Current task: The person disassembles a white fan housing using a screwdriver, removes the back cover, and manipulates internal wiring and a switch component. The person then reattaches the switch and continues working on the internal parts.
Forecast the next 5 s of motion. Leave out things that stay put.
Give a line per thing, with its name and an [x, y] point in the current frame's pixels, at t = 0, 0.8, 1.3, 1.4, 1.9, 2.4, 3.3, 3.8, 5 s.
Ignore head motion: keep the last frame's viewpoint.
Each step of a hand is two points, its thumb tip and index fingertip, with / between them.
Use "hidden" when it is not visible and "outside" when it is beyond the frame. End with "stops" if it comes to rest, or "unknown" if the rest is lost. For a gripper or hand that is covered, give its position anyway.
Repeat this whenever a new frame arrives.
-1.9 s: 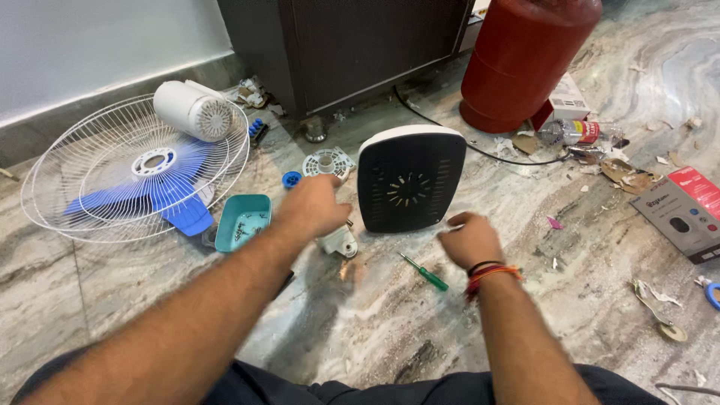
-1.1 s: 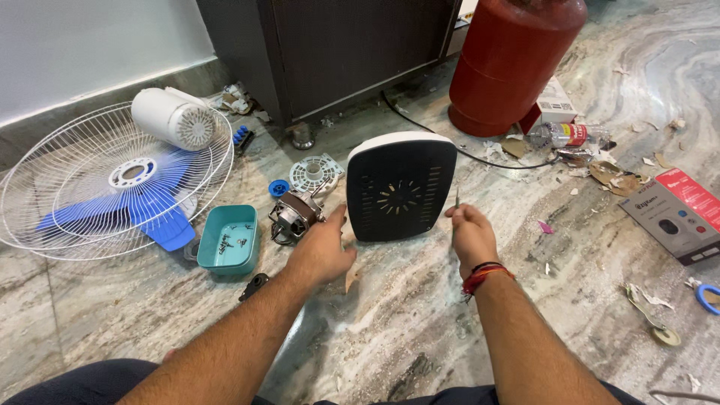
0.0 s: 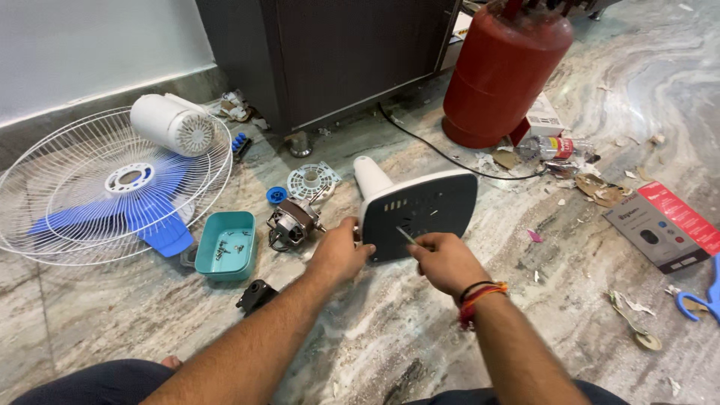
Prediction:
white fan base housing: [380, 186] [364, 179] [364, 176] [363, 175] [364, 181] [372, 186] [368, 182] [366, 181] [358, 182]
dark vented base cover: [419, 217] [423, 194] [424, 187] [423, 187] [425, 193] [431, 209] [427, 201] [424, 201] [418, 189]
green screwdriver: [412, 240] [403, 244] [396, 247] [397, 247] [392, 249] [397, 264] [394, 262] [390, 261] [390, 272]
left hand: [373, 249]/[357, 224] [373, 206]/[365, 204] [375, 207]/[370, 198] [375, 208]/[371, 201] [376, 212]/[371, 205] [379, 226]/[373, 216] [379, 222]/[372, 216] [376, 221]/[370, 216] [370, 213]/[366, 209]
right hand: [415, 251]/[414, 247] [413, 251]/[411, 251] [405, 254]/[403, 257] [406, 254]/[404, 257] [407, 251]/[403, 263] [402, 260]/[391, 269] [402, 259]/[388, 271] [398, 257]/[383, 267] [390, 269]/[383, 264]

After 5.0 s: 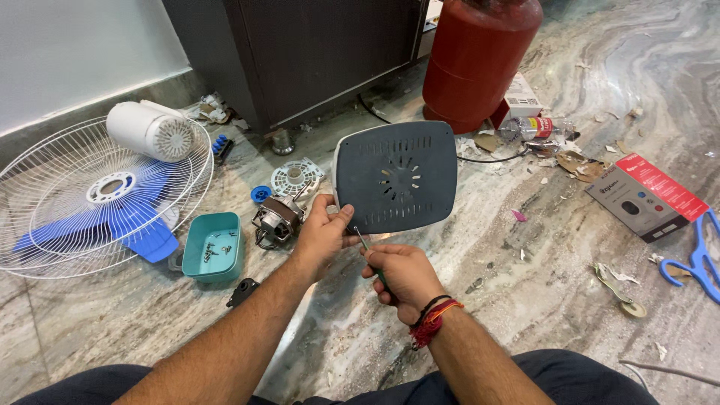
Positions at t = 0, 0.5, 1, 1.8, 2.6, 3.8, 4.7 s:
white fan base housing: [335, 174] [335, 169] [337, 169] [338, 168] [340, 126] [352, 144] [370, 139]
dark vented base cover: [396, 178] [398, 172] [401, 174] [400, 179] [396, 163] [413, 177] [423, 182]
green screwdriver: [372, 261] [375, 249] [375, 249] [370, 247] [351, 225] [374, 244] [383, 257]
left hand: [349, 204]/[346, 201] [349, 202]/[346, 199] [352, 203]/[347, 200] [355, 210]/[349, 204] [346, 198]/[337, 186] [362, 207]/[355, 197] [366, 211]/[358, 199]
right hand: [371, 257]/[364, 254] [383, 248]/[367, 251] [382, 247]/[367, 252] [380, 253]/[367, 256] [358, 220]/[357, 231] [371, 238]/[364, 247] [372, 240]/[365, 247]

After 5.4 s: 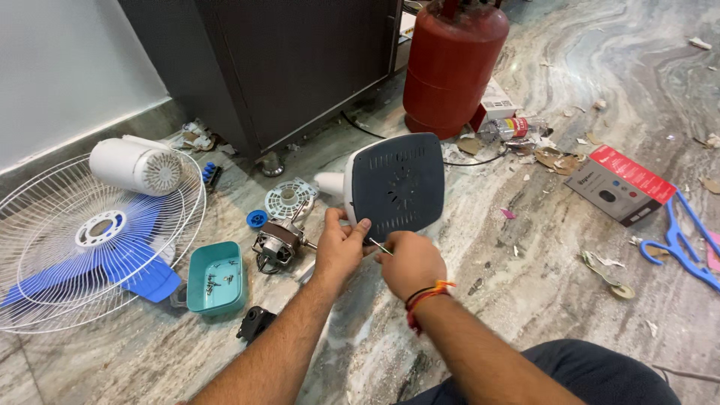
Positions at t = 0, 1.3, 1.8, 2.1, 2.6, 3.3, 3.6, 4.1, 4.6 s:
white fan base housing: [340, 185] [337, 175] [338, 179] [335, 172] [331, 170] [340, 148] [336, 156] [334, 160] [329, 174]
dark vented base cover: [397, 188] [402, 172] [404, 170] [402, 169] [400, 168] [398, 168] [397, 169] [394, 173] [391, 179]
green screwdriver: [382, 247] [402, 239] [397, 245] [397, 244] [394, 245] [401, 256] [389, 251] [394, 257] [386, 251]
left hand: [365, 220]/[353, 216] [375, 213]/[357, 203] [375, 214]/[360, 206] [375, 215]/[359, 205] [374, 214]/[358, 203] [372, 216]/[354, 201] [375, 214]/[356, 200] [372, 220]/[355, 208] [372, 219]/[353, 208]
right hand: [381, 258]/[389, 255] [416, 244]/[404, 258] [409, 251]/[398, 263] [407, 252]/[399, 262] [403, 254]/[399, 263] [400, 248]/[383, 258] [389, 260]/[391, 263] [397, 251]/[388, 264] [386, 253]/[394, 261]

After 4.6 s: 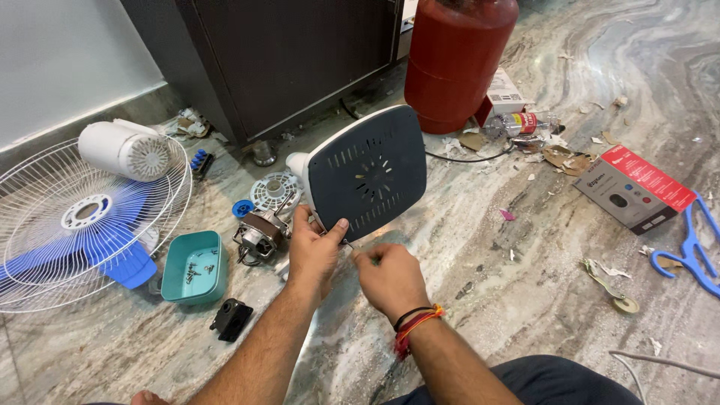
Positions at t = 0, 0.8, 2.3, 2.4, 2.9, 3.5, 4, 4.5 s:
white fan base housing: [302, 168] [298, 182] [338, 191] stops
dark vented base cover: [368, 175] [360, 180] [390, 203] stops
green screwdriver: [357, 252] [376, 244] [416, 261] stops
left hand: [344, 217]/[327, 204] [341, 221]/[322, 208] [358, 233]/[346, 218] [358, 234]/[347, 212] [357, 240]/[341, 209] stops
right hand: [356, 254]/[366, 262] [375, 256]/[384, 248] [358, 251]/[356, 261] [359, 253]/[361, 261] [358, 252]/[358, 261] [356, 254]/[360, 260] [355, 245]/[357, 260] [358, 257]/[361, 261]

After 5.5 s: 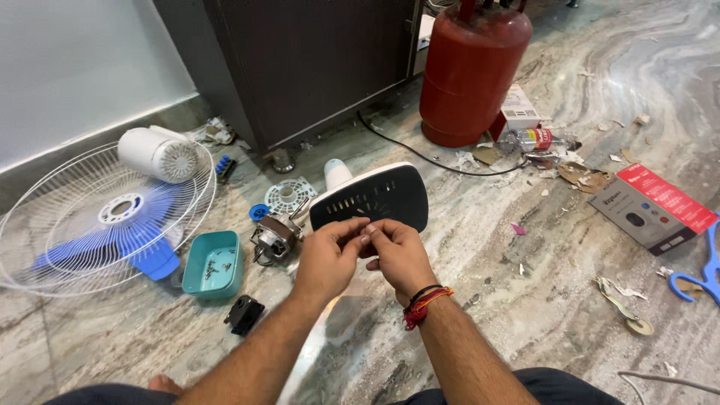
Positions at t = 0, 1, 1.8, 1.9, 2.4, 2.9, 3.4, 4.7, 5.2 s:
dark vented base cover: [371, 201] [371, 201] [369, 210] [371, 210] [372, 211] [372, 210] [376, 208] [376, 216] [380, 216]
green screwdriver: [421, 266] [421, 266] [395, 268] [394, 268] [398, 205] [376, 216] [383, 224] [436, 252] [432, 283]
left hand: [364, 233]/[365, 218] [197, 258]/[198, 243] [327, 237]/[318, 198] [328, 231]/[319, 200] [329, 231]/[339, 195] [332, 230]/[340, 193] [318, 228]/[342, 200] [336, 235]/[329, 228] [324, 224]/[323, 198]
right hand: [370, 230]/[360, 238] [397, 231]/[393, 228] [405, 281]/[412, 261] [405, 286]/[407, 269] [388, 211]/[390, 207] [375, 221]/[377, 212] [391, 224]/[387, 219] [444, 248]/[446, 251] [356, 267]/[395, 207]

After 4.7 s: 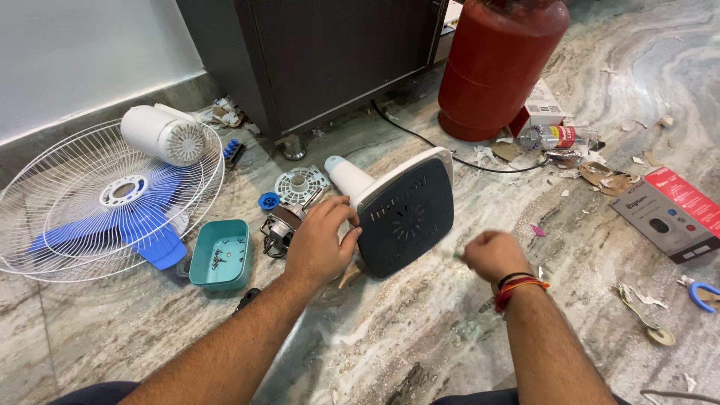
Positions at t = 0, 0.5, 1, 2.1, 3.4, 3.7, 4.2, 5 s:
white fan base housing: [360, 183] [359, 185] [370, 194] [396, 205] stops
dark vented base cover: [405, 216] [407, 215] [413, 199] [496, 226] stops
green screwdriver: [460, 255] [465, 291] [465, 291] [465, 291] [427, 223] [451, 218] [450, 221] [416, 208]
left hand: [358, 233]/[351, 225] [347, 221]/[347, 194] [365, 233]/[359, 199] [345, 211]/[342, 185] [343, 220]/[335, 179] [340, 222]/[329, 185] [343, 236]/[324, 182] [285, 190]/[281, 174]
right hand: [466, 251]/[467, 253] [376, 267]/[420, 206] [400, 252]/[433, 201] [513, 234]/[523, 234] [426, 236]/[422, 230] [439, 225]/[442, 218] [438, 230]/[438, 220] [416, 219]/[410, 224]

